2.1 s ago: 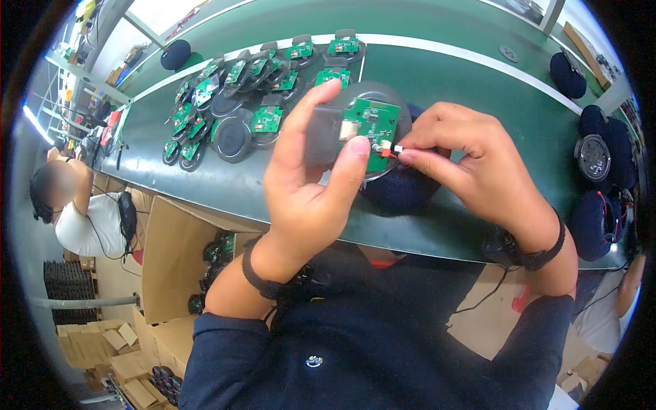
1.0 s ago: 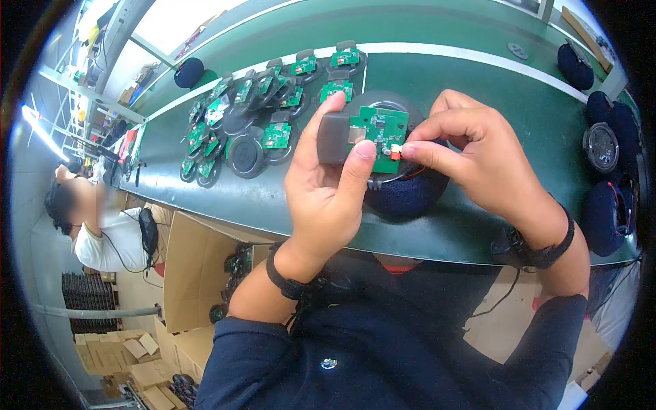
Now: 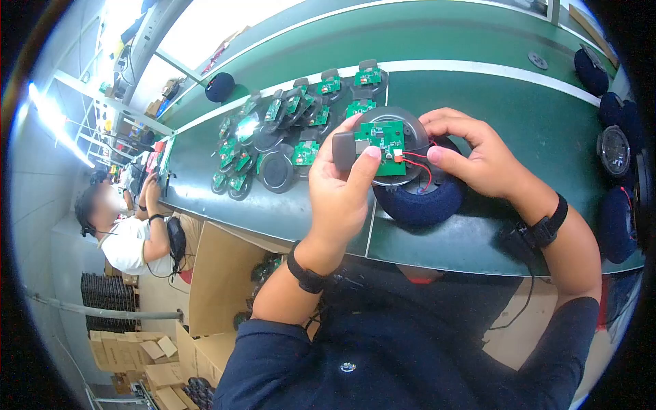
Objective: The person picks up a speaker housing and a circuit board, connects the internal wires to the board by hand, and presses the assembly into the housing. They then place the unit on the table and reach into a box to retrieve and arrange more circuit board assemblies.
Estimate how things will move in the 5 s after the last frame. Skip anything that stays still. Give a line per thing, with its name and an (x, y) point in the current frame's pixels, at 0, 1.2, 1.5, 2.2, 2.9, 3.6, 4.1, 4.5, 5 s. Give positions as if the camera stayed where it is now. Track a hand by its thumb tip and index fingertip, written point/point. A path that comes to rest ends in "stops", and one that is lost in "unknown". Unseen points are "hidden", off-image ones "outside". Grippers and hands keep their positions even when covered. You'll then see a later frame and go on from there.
navy fabric speaker housing: (420, 189) (431, 178) (429, 185) (431, 181) (430, 180) (427, 185) (443, 148) (496, 58) (487, 36)
round black cover with green circuit board: (385, 147) (417, 171) (412, 175) (415, 173) (425, 171) (433, 167) (445, 135) (501, 38) (490, 19)
small gray plastic disc: hidden hidden hidden hidden hidden hidden (445, 151) (438, 56) (421, 47)
left hand: (377, 149)/(361, 116) (410, 144)/(405, 137) (414, 135)/(408, 129) (428, 134)/(413, 136) (423, 152)/(417, 139) (425, 137)/(420, 128) (429, 145)/(437, 132) (435, 57)/(431, 50) (419, 50)/(418, 46)
right hand: (430, 157)/(424, 139) (424, 208)/(430, 127) (422, 209)/(432, 130) (424, 206)/(429, 126) (420, 205)/(437, 130) (419, 205)/(436, 139) (428, 172)/(446, 112) (489, 49)/(521, 40) (489, 39)/(511, 24)

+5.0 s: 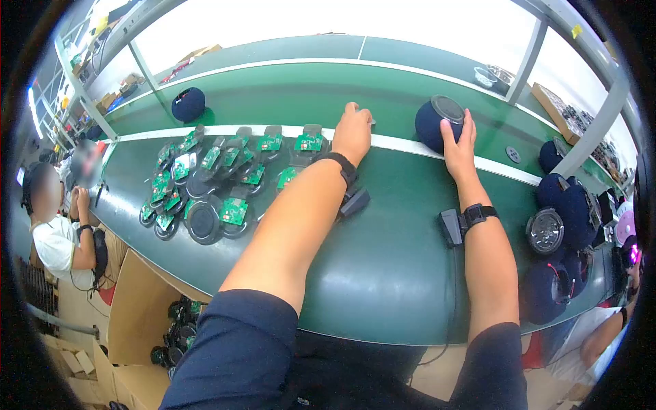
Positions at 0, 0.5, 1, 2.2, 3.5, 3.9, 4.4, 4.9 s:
navy fabric speaker housing: (189, 105) (189, 105) (188, 105) (202, 111) (335, 257) (345, 255) stops
round black cover with green circuit board: (203, 222) (203, 222) (203, 222) (203, 222) (182, 209) (284, 210) (324, 203) (330, 198)
left hand: (368, 124)/(368, 120) (360, 112)/(359, 113) (181, 101)/(173, 93) (185, 135)/(179, 111) (171, 219)/(174, 213) (246, 176)/(274, 170) (303, 190)/(299, 153) (316, 218)/(301, 167)
right hand: (440, 125)/(467, 110) (441, 130)/(480, 119) (467, 135)/(467, 134) (433, 143)/(435, 152) (324, 271)/(325, 266) (345, 252)/(343, 247) (351, 241)/(349, 240) (350, 230)/(350, 231)

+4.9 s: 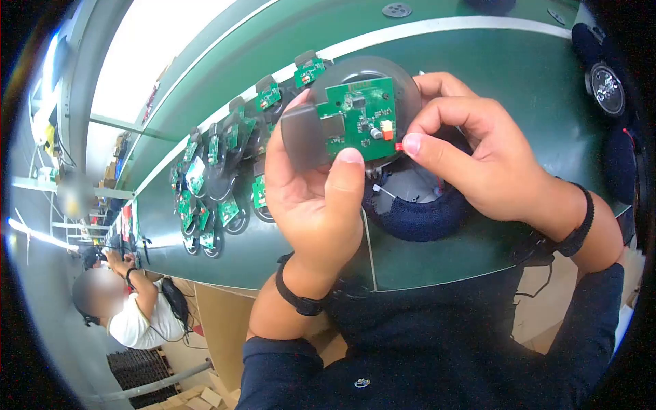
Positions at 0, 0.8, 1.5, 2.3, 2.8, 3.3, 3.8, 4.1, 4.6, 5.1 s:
round black cover with green circuit board: (364, 116) (372, 123) (373, 121) (366, 130) (357, 138) (361, 129) (366, 122) (376, 125) stops
left hand: (358, 154)/(300, 96) (368, 153)/(312, 95) (367, 151)/(329, 94) (339, 156)/(273, 107) (338, 162)/(272, 121) (346, 159)/(287, 121) (366, 166)/(291, 127) (364, 166)/(289, 132) (374, 169)/(297, 137) (380, 170)/(306, 138)
right hand: (414, 150)/(414, 151) (426, 143)/(427, 141) (426, 147)/(426, 141) (438, 84)/(423, 100) (436, 80)/(414, 89) (426, 151)/(419, 138) (419, 152)/(419, 149) (421, 140)/(424, 154) (427, 126)/(437, 154) (428, 124)/(440, 147)

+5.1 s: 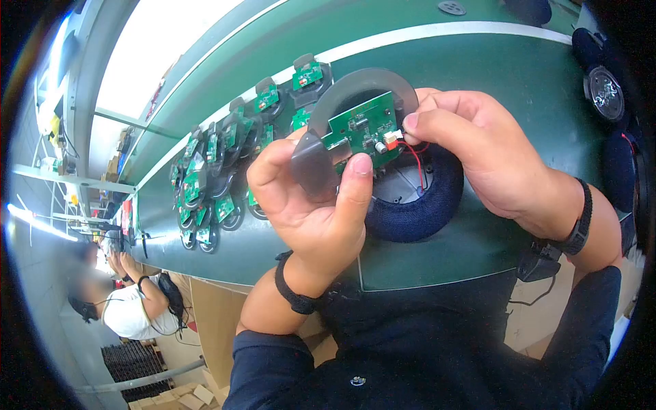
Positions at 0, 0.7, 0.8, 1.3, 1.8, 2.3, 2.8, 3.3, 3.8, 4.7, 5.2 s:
round black cover with green circuit board: (362, 126) (361, 123) (365, 125) (374, 135) (363, 129) (371, 133) (377, 138) (365, 144) (370, 146) (370, 147) (361, 136)
left hand: (363, 170)/(289, 137) (356, 157)/(281, 126) (355, 157)/(280, 122) (360, 176)/(288, 114) (355, 157)/(293, 102) (361, 159)/(299, 102) (372, 177)/(301, 121) (347, 172)/(281, 119) (356, 180)/(269, 138) (293, 146)/(239, 120) (300, 149)/(237, 118)
right hand: (409, 124)/(421, 147) (411, 137)/(403, 134) (412, 139)/(407, 136) (418, 158)/(426, 151) (417, 139)/(412, 126) (416, 148)/(415, 141) (420, 155)/(420, 149) (419, 169)/(414, 154) (429, 181)/(426, 163) (423, 188)/(422, 178) (420, 183)/(410, 174)

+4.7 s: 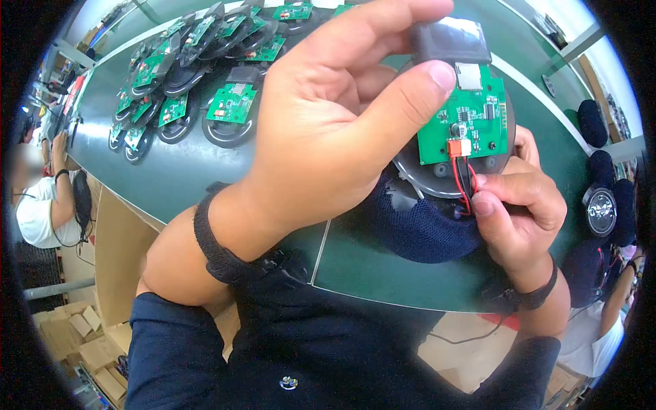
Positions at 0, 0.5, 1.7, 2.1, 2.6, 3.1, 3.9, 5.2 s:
navy fabric speaker housing: (428, 203) (428, 203) (428, 203) (428, 203) (428, 203) (428, 203) (436, 185) (501, 106)
round black cover with green circuit board: (459, 123) (464, 105) (486, 140) (497, 137) (458, 102) (483, 126) (462, 169) (536, 97)
left hand: (349, 56)/outside (377, 61)/outside (416, 139)/(382, 2) (446, 152)/(427, 6) (439, 88)/(425, 4) (445, 136)/(485, 116) (449, 211)/(435, 177) (577, 98)/(567, 66)
right hand: (471, 203)/(476, 191) (466, 195)/(475, 181) (487, 201)/(518, 129) (489, 203)/(512, 129) (521, 139)/(519, 88) (559, 188)/(534, 103) (445, 243)/(527, 109) (506, 104)/(519, 65)

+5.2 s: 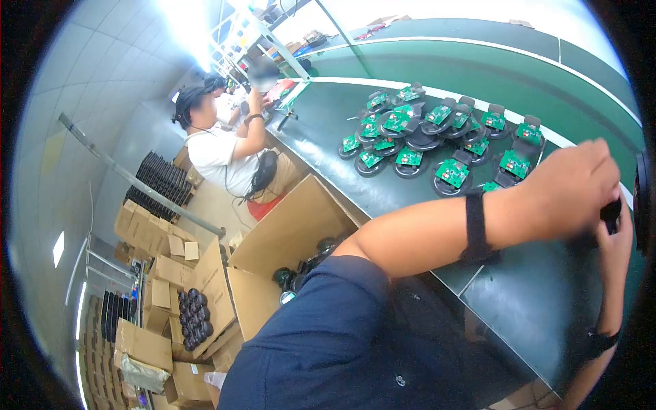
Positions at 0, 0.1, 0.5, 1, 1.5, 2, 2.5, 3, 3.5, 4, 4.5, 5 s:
navy fabric speaker housing: (599, 217) (605, 199) (623, 197) (623, 193) (616, 171) (609, 135) (615, 133) (622, 145) stops
round black cover with green circuit board: (611, 208) (619, 189) (633, 180) (633, 176) (625, 157) (615, 120) (620, 114) (625, 122) (625, 122) (625, 122) (625, 122) hidden
left hand: (604, 201)/(601, 185) (611, 157)/(607, 145) (569, 111)/(565, 108) (559, 116)/(554, 114) (558, 116)/(556, 113) (554, 94)/(548, 90) (391, 232)/(388, 229) (362, 181)/(355, 161) (372, 179)/(359, 158) (329, 209)/(329, 211) (355, 271)/(346, 256) (379, 255)/(378, 247)
right hand: (597, 214)/(610, 184) (613, 196)/(627, 178) unknown

